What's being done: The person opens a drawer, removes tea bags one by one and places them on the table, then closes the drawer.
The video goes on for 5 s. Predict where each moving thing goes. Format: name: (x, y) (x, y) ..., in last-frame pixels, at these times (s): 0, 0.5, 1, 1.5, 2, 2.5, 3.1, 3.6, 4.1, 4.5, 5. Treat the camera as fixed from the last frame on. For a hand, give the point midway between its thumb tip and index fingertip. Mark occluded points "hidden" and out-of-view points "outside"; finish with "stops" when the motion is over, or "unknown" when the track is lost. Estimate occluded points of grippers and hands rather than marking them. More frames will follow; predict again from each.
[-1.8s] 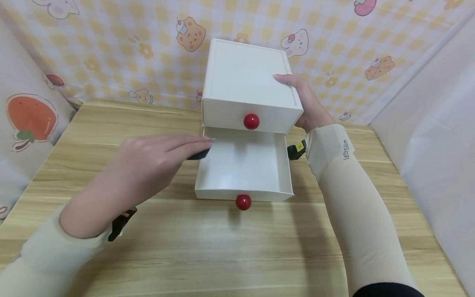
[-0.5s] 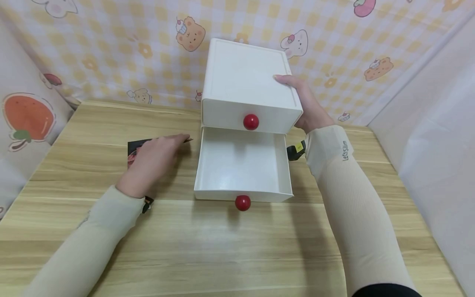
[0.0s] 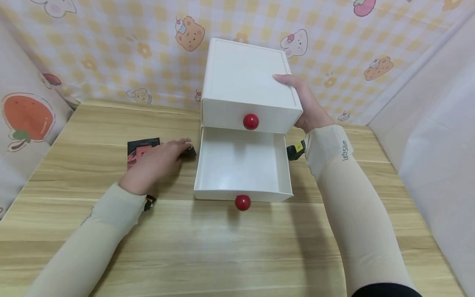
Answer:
white drawer with red knob: (243, 165) (243, 165) (243, 165) (243, 165) (243, 165) (243, 165) (242, 165) (243, 164) (243, 160) (243, 154) (243, 146)
left hand: (182, 151) (184, 153) (183, 151) (178, 165) (209, 191) (238, 214) (243, 213) (240, 207) (244, 199) (243, 184) (244, 169)

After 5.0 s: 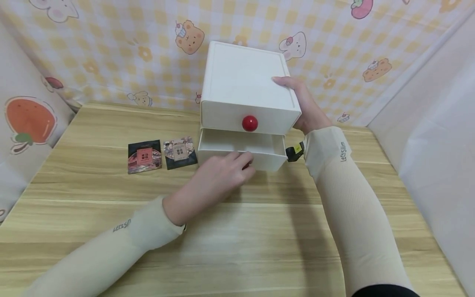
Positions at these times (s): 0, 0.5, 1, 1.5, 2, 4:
white drawer with red knob: (243, 148) (244, 143) (252, 141) (253, 141) (253, 141) (242, 140)
left hand: (243, 170) (243, 158) (243, 151) (243, 150) (244, 152) (236, 161)

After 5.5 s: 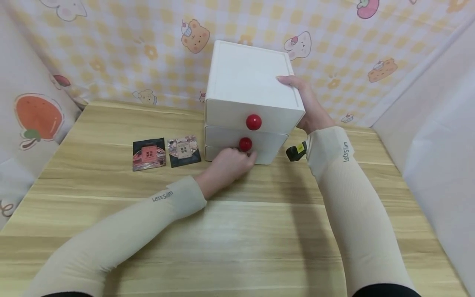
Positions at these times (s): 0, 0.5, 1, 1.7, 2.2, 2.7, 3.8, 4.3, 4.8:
white drawer with red knob: (258, 157) (258, 157) (257, 158) (252, 159) (243, 165) (242, 171) (242, 181) stops
gray and black tea bag: hidden hidden hidden (243, 156) (243, 156) (243, 156) (243, 156) (243, 156) (247, 195)
left hand: (241, 157) (241, 157) (242, 157) (244, 164) (245, 177) (244, 192) (253, 214) (242, 185) (247, 197)
right hand: (272, 77) (272, 75) (273, 75) (275, 68) (274, 68) (273, 75) (272, 76) unknown

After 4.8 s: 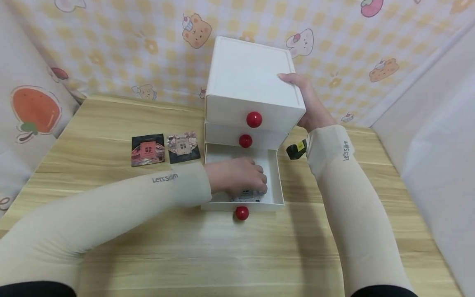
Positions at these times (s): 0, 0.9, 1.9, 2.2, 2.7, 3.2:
gray and black tea bag: (247, 193) (245, 191) (233, 169) (210, 164) (156, 149) (108, 143)
left hand: (246, 195) (246, 179) (224, 173) (197, 167) (143, 149) (97, 139)

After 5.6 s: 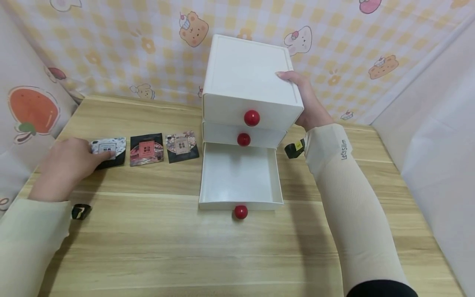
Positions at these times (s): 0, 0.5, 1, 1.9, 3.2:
left hand: (96, 161) (127, 146) (198, 197) (235, 224) (241, 214)

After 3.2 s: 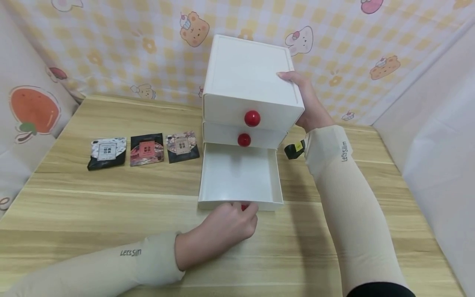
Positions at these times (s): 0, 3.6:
white drawer with red knob: (240, 177) (250, 154)
left hand: (241, 215) (241, 161)

